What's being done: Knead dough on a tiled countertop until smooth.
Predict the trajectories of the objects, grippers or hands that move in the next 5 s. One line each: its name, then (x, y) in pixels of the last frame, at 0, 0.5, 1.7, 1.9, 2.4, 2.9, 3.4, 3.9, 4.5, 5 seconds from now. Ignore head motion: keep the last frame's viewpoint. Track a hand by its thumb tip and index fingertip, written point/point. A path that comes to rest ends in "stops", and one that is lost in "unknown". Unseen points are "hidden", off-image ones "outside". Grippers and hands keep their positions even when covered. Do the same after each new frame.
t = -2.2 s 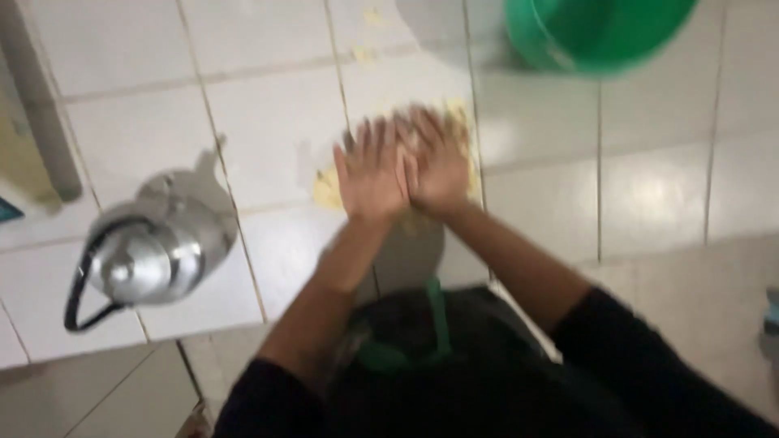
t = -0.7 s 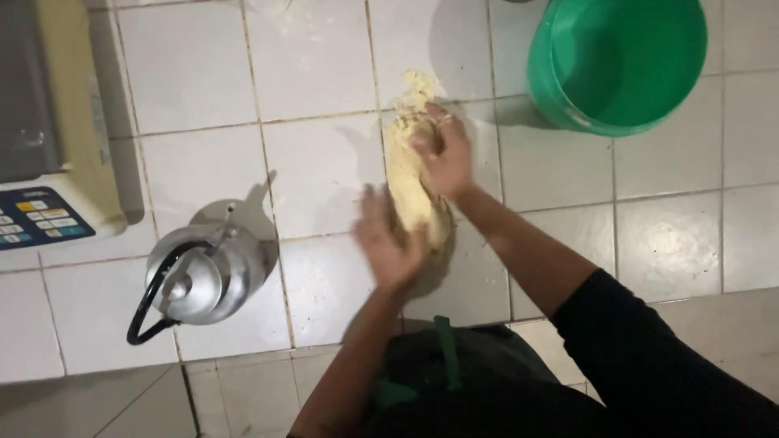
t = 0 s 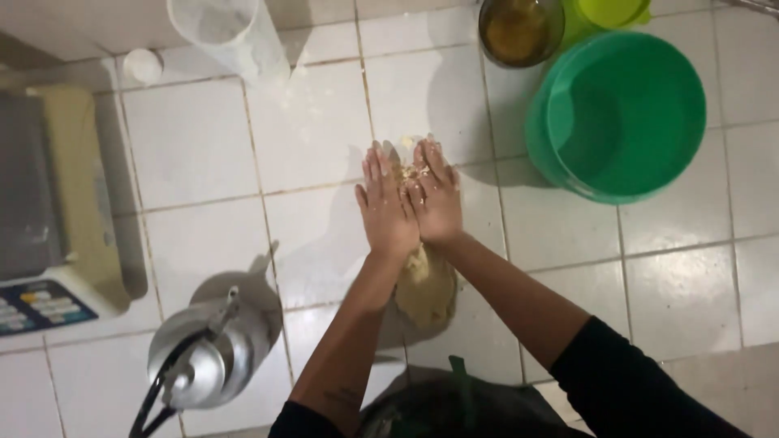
pale yellow dough: (422, 258) (417, 253) (420, 241) (417, 276) (421, 266) (414, 210) (419, 242) (423, 213) (417, 233) (421, 257)
left hand: (410, 184)/(381, 154) (403, 173)/(405, 165) (399, 163)/(379, 127) (404, 204)/(413, 212) (416, 214)/(406, 175) (397, 131)/(383, 96) (415, 224)/(403, 198) (404, 138)/(383, 104) (410, 197)/(396, 173) (415, 199)/(405, 165)
right hand: (410, 184)/(416, 151) (411, 168)/(408, 162) (404, 164)/(412, 126) (415, 209)/(419, 202) (414, 230)/(412, 202) (404, 130)/(413, 95) (415, 227)/(410, 210) (405, 133)/(416, 98) (400, 176)/(416, 189) (416, 199)/(418, 168)

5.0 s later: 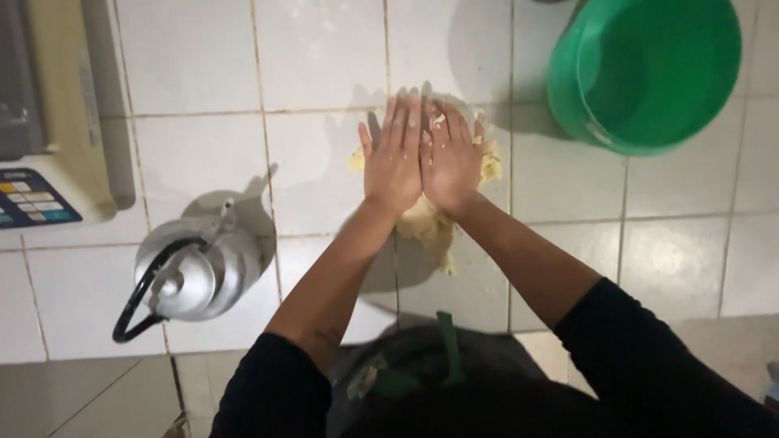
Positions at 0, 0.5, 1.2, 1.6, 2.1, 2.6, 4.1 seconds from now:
pale yellow dough: (425, 201) (416, 156) (432, 221) (440, 209) (428, 176) (412, 179) (433, 138)
left hand: (425, 139)/(417, 102) (406, 109)/(393, 86) (439, 238)/(418, 191) (436, 208)/(417, 160) (385, 172)/(365, 135) (397, 175)/(373, 146) (409, 137)/(383, 116)
right hand: (426, 139)/(431, 107) (418, 90)/(419, 94) (421, 226)/(423, 192) (420, 196)/(424, 158) (502, 133)/(469, 127) (417, 140)/(411, 111) (471, 48)/(458, 46)

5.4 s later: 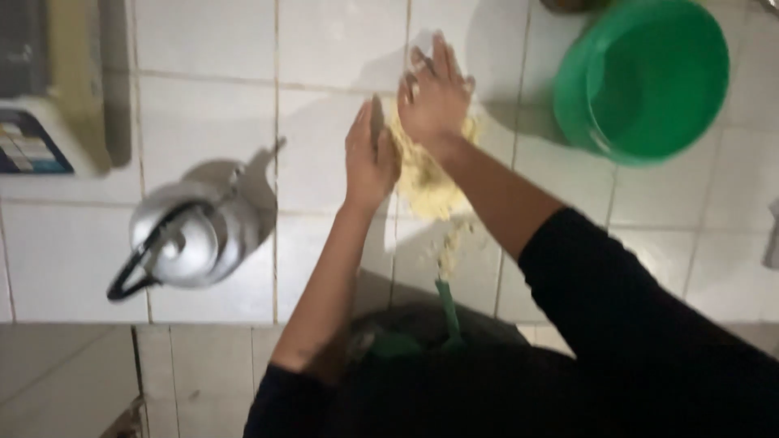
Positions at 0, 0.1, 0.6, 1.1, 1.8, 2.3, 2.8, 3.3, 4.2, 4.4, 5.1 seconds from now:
pale yellow dough: (430, 168) (430, 161) (442, 175) (425, 204) (435, 182) (423, 161) (428, 218) (430, 162) (424, 154) (417, 231) (423, 201)
left hand: (384, 134)/(370, 106) (389, 116)/(375, 90) (426, 184)/(417, 154) (418, 107)/(402, 70) (426, 178)/(415, 143) (423, 87)/(399, 45) (433, 231)/(427, 194) (435, 144)/(434, 101) (434, 123)/(403, 89) (419, 178)/(387, 149) (427, 125)/(415, 61)
right hand: (407, 80)/(419, 50) (408, 75)/(417, 56) (426, 170)/(422, 155) (421, 103)/(430, 74) (424, 166)/(423, 169) (408, 74)/(418, 54) (427, 238)/(427, 221) (437, 144)/(444, 123) (428, 105)/(426, 91) (424, 170)/(418, 163) (452, 128)/(472, 85)

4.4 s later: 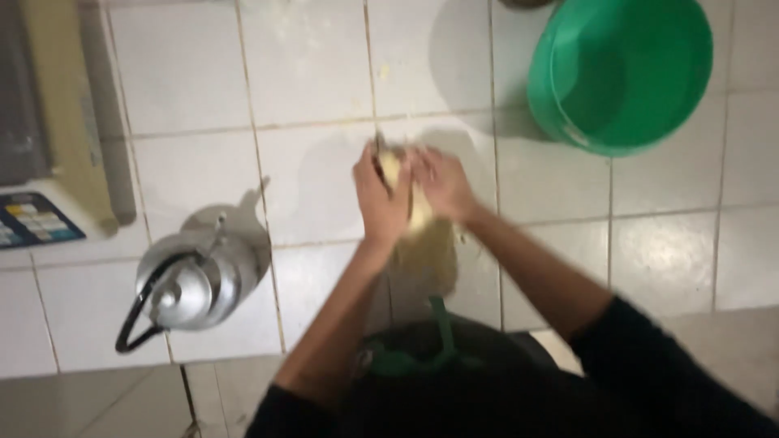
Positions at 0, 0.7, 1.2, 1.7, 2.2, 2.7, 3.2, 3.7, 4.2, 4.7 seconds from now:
pale yellow dough: (419, 219) (421, 188) (424, 210) (414, 182) (414, 182) (414, 182) (434, 186) (430, 187) (419, 192) (431, 202)
left hand: (405, 167)/(371, 143) (409, 112)/(385, 51) (441, 107)/(437, 59) (361, 151)/(344, 118) (414, 208)/(369, 156) (295, 290)/(279, 297) (459, 151)/(407, 106) (455, 114)/(398, 64) (409, 249)/(398, 209) (237, 288)/(178, 265)
right hand: (412, 158)/(406, 151) (434, 112)/(448, 65) (468, 147)/(440, 125) (439, 227)/(486, 170) (448, 273)/(495, 194) (448, 234)/(448, 203) (418, 262)/(430, 214) (433, 273)/(433, 229) (445, 241)/(436, 201) (521, 227)/(514, 224)

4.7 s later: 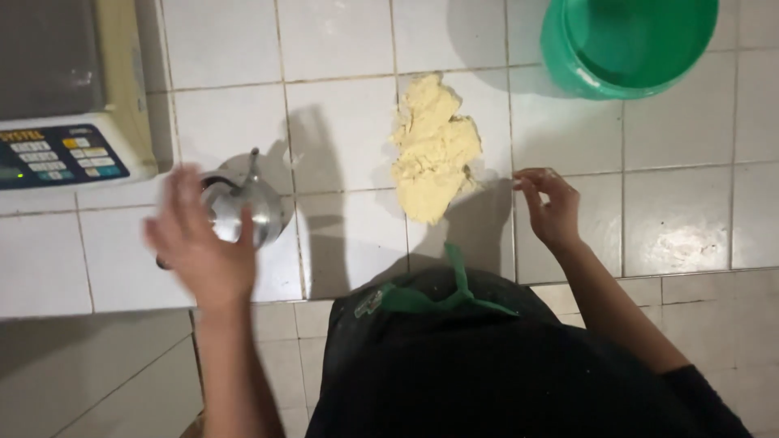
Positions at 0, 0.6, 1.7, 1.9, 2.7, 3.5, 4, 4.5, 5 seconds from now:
metal kettle with black handle: (237, 213) (268, 199) (328, 169) (328, 169) (299, 181) (173, 268) (161, 217) stops
left hand: (246, 208)/(196, 172) (251, 177)/(245, 179) (366, 152)/(348, 156) (365, 147)/(344, 155) (270, 173)/(264, 182) (167, 284)/(165, 282) unknown
right hand: (522, 183)/(515, 182) (532, 193)/(530, 188) (534, 196)/(536, 192) (534, 196)/(535, 192) (539, 168)/(540, 164) outside outside (350, 18)/outside (440, 206)/(432, 192)

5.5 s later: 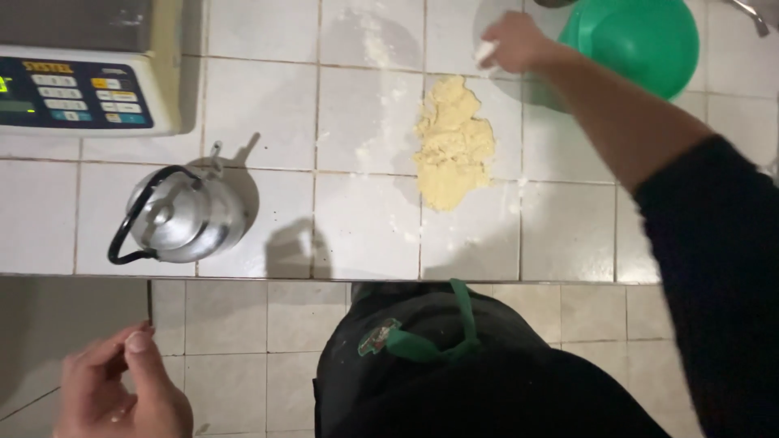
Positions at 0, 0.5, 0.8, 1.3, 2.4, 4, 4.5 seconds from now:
left hand: (136, 344)/(140, 344) (132, 350)/(137, 348) (142, 348)/(143, 345) (158, 334)/(160, 333) (197, 308)/(199, 305) (176, 320)/(178, 320) (183, 319)/(179, 317)
right hand: (483, 73)/(485, 44) (388, 170)/(368, 160) (375, 135)/(366, 115) (520, 127)/(513, 104) (474, 243)/(478, 222) unknown

